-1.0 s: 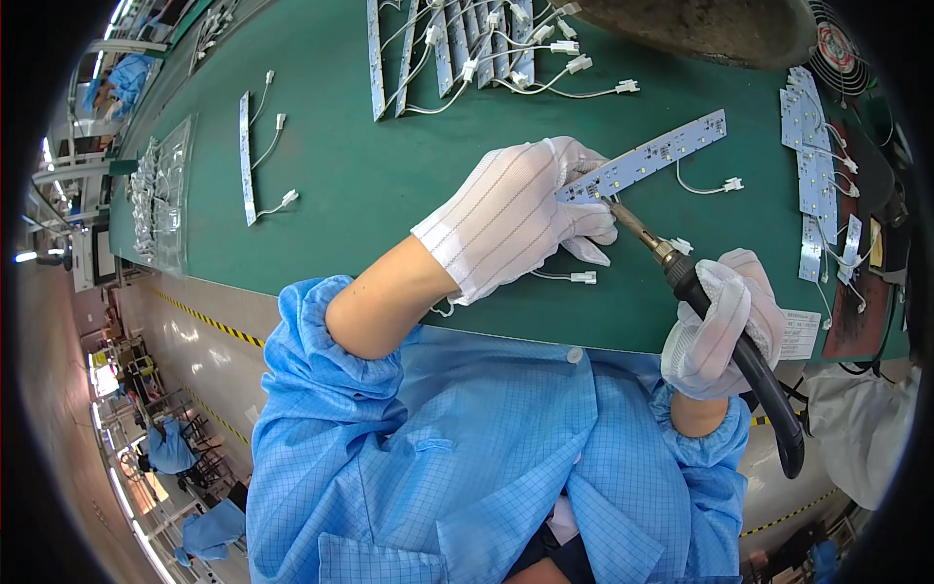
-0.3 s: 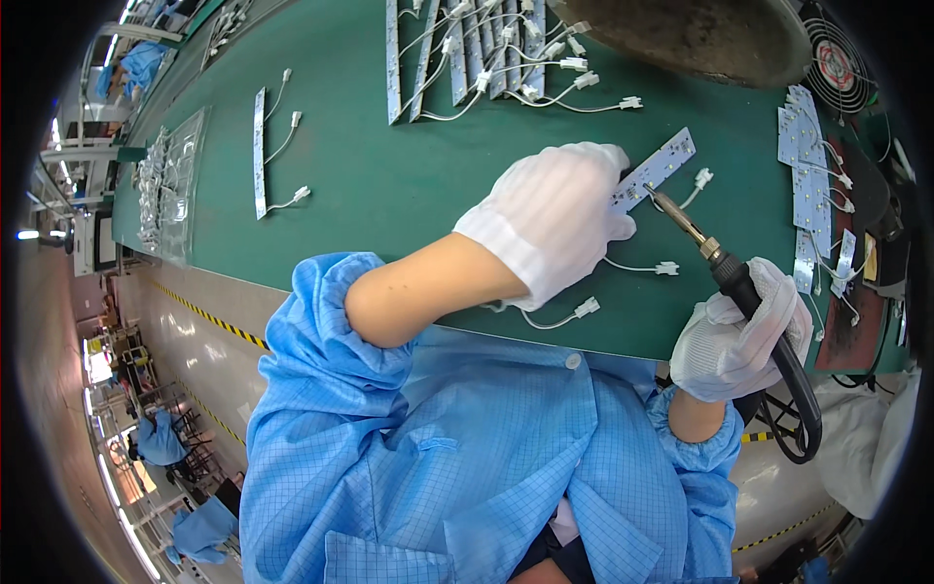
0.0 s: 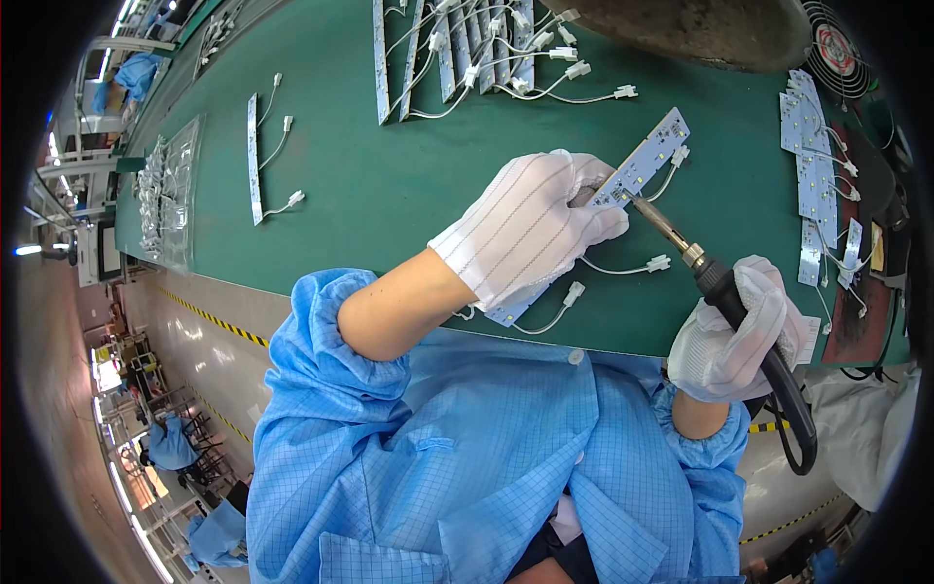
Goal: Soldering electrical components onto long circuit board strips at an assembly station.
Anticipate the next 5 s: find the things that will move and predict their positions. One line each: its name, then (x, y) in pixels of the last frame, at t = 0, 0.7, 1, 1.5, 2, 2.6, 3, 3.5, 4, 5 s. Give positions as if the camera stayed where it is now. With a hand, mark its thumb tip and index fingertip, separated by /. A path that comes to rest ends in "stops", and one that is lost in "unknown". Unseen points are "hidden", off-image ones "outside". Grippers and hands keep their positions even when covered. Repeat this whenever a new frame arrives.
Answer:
black-handled soldering iron: (722, 289) (713, 291) (714, 293) (717, 295) (714, 294) (745, 285) (729, 293) (721, 289) stops
long circuit board strip with white wires: (591, 212) (595, 214) (594, 215) (587, 210) (588, 211) (547, 259) stops
left hand: (618, 226)/(599, 201) (622, 236)/(614, 184) (619, 235)/(608, 187) (609, 227)/(591, 185) (612, 234)/(597, 186) (609, 210)/(572, 143) (617, 226)/(619, 213) (623, 233)/(624, 217) (620, 230)/(620, 212) (622, 215)/(608, 196)
right hand: (716, 279)/(760, 270) (715, 278)/(745, 273) (721, 274)/(751, 274) (729, 279)/(755, 275) (727, 283)/(750, 273) (746, 270)/(784, 259) (724, 280)/(771, 271) (712, 284)/(762, 266) (713, 283)/(762, 265) (727, 269)/(759, 266)

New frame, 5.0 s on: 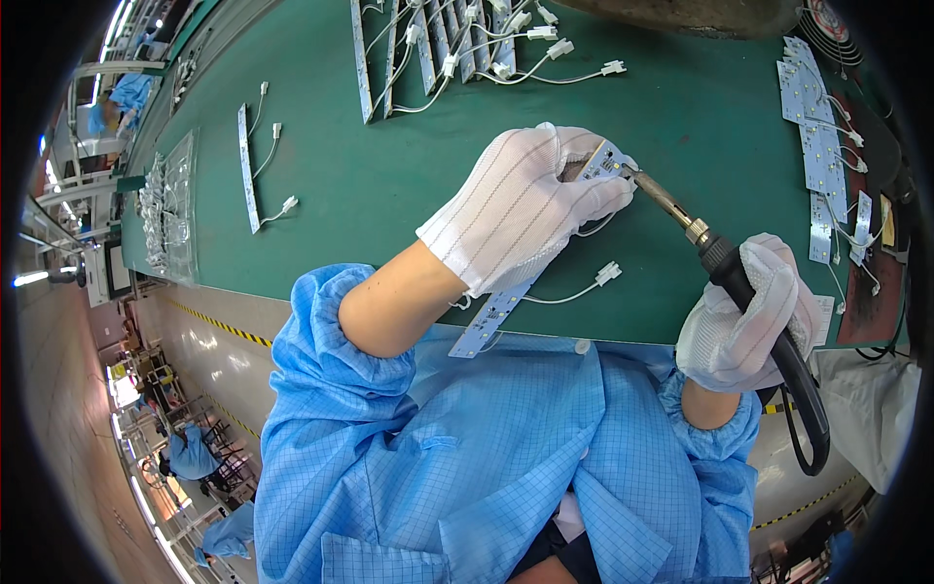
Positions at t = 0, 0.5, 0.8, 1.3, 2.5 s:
black-handled soldering iron: (728, 272) (740, 272) (746, 257) (752, 253) (789, 243)
long circuit board strip with white wires: (537, 255) (534, 250) (525, 240) (242, 180) (185, 206)
long circuit board strip with white wires: (360, 54) (360, 54) (360, 54) (360, 54) (281, 61)
left hand: (619, 197)/(604, 179) (598, 199)/(585, 125) (510, 276)/(516, 210) (241, 164)/(235, 163) (302, 146)/(342, 66)
right hand: (734, 249)/(767, 245) (733, 258)/(765, 238) (745, 250)/(763, 235) (758, 263)/(781, 220) (801, 249)/(815, 220)

